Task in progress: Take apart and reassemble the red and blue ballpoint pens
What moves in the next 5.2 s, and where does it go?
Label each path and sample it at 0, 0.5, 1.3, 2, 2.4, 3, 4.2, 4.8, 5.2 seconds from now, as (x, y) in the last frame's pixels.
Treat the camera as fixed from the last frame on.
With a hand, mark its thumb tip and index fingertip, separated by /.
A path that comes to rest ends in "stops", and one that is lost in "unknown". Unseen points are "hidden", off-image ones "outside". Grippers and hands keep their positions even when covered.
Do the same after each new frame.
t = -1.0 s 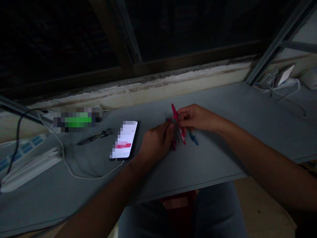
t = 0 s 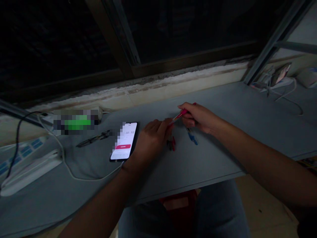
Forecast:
red ballpoint pen: (178, 117) (180, 121) (174, 116) (179, 115) (179, 114) (180, 108) (175, 117) (174, 118) (173, 122)
left hand: (172, 127)/(172, 121) (172, 130)/(170, 133) (169, 124)/(173, 130) (171, 124)/(174, 134) (170, 126)/(174, 134) (173, 128)/(173, 134) (173, 126)/(173, 132) (173, 125)/(173, 131) (174, 127)/(173, 137)
right hand: (176, 106)/(191, 116) (176, 112)/(193, 120) (178, 106)/(183, 109) (184, 107)/(182, 105) (189, 102)/(188, 98) (189, 90)/(188, 89) (181, 95)/(188, 109) (178, 104)/(188, 112) (177, 104)/(190, 111)

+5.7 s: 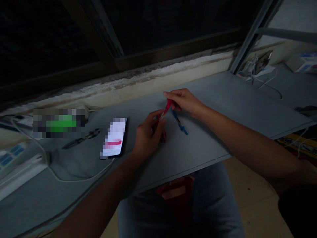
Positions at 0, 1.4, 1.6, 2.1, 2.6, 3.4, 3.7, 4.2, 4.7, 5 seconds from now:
red ballpoint pen: (164, 113) (171, 115) (172, 113) (172, 115) (171, 117) (169, 118) (169, 118) (171, 119) (171, 119) (175, 120)
left hand: (164, 120)/(163, 111) (178, 136)/(181, 132) (177, 137)/(181, 134) (178, 137)/(181, 137) (180, 136)/(181, 132) (177, 135)/(179, 130) (175, 135)/(178, 130) (175, 138)/(178, 132) (176, 137)/(177, 136) (171, 132)/(167, 128)
right hand: (160, 92)/(167, 104) (160, 102)/(166, 111) (159, 103)/(166, 112) (158, 106)/(170, 114) (158, 111)/(171, 118) (157, 112)/(171, 120) (158, 111)/(172, 118) (159, 112)/(173, 119) (159, 114)/(172, 119) (164, 114)/(177, 117)

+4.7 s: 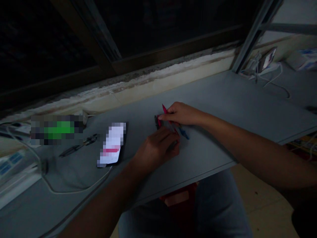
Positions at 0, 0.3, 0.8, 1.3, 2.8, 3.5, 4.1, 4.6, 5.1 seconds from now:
red ballpoint pen: (171, 124) (177, 124) (177, 126) stops
red ballpoint pen: (160, 124) (160, 124) (162, 127) (164, 115) (164, 112) (173, 122) (176, 120) (163, 112) (162, 113)
left hand: (177, 142)/(179, 141) (172, 136)/(168, 133) (164, 135)/(159, 137) (162, 127)/(159, 128) (163, 124)/(167, 128) (176, 135)/(175, 145) (175, 131)/(177, 146) (164, 121)/(166, 124) (160, 120)/(165, 126)
right hand: (159, 118)/(173, 123) (164, 117)/(178, 120) (169, 119)/(179, 121) (167, 120)/(172, 119) (163, 105)/(163, 99) (169, 110)/(162, 103) (172, 101)/(180, 95) (168, 103)/(163, 95) (158, 95)/(163, 99)

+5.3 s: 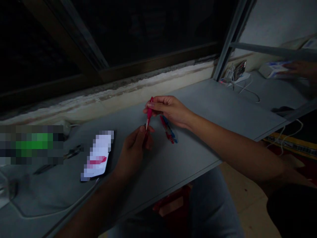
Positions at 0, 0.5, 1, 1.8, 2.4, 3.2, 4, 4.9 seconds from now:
red ballpoint pen: (148, 120) (149, 118) (149, 120) (150, 119) (150, 120) (153, 112) (153, 109) (147, 119)
right hand: (146, 105)/(147, 108) (149, 100)/(145, 102) (147, 103)/(145, 105) (147, 101)/(147, 102) (147, 103)/(147, 103) (153, 91)/(154, 93) (153, 91)/(156, 93) (145, 112)/(147, 108)

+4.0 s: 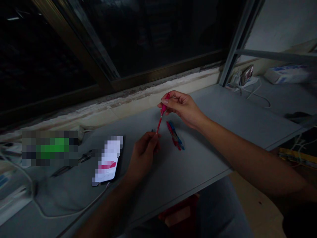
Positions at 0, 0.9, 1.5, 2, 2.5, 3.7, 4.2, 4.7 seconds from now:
red ballpoint pen: (161, 116) (156, 126) (160, 130) (155, 129) (157, 130) (167, 135) (168, 136) (170, 136)
left hand: (158, 135)/(161, 140) (157, 134)/(159, 137) (159, 137)/(159, 138) (156, 135)/(156, 135) (156, 135)/(156, 134) (177, 162)/(176, 155) (174, 160)/(178, 153) (176, 160)/(179, 154)
right hand: (162, 100)/(164, 101) (155, 119)/(155, 115) (156, 120)/(171, 122) (159, 120)/(164, 120) (158, 118)/(170, 123) (160, 124)/(166, 130) stops

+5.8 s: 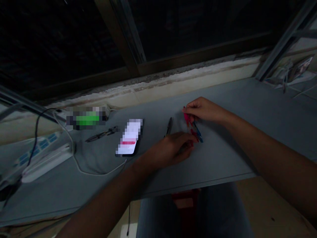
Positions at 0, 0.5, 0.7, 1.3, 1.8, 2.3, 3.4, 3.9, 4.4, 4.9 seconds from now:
black ballpoint pen: (168, 128) (168, 128) (168, 128) (168, 128) (168, 128) (169, 127) (183, 120) (178, 116) (177, 113) (178, 111)
left hand: (192, 149)/(197, 144) (188, 150)/(195, 146) (188, 148)/(193, 146) (192, 151)/(197, 145) (190, 146)/(194, 145) (178, 134)/(173, 127) (179, 125)/(178, 140) (173, 122)/(172, 134) (172, 121)/(172, 132) (175, 122)/(175, 135)
right hand: (181, 112)/(186, 119) (181, 111)/(186, 119) (182, 112)/(187, 120) (180, 113)/(187, 121) (182, 111)/(186, 118) (183, 113)/(190, 119) (177, 106)/(190, 115) (180, 108)/(185, 108) (181, 99)/(187, 105) (182, 103)/(180, 100)

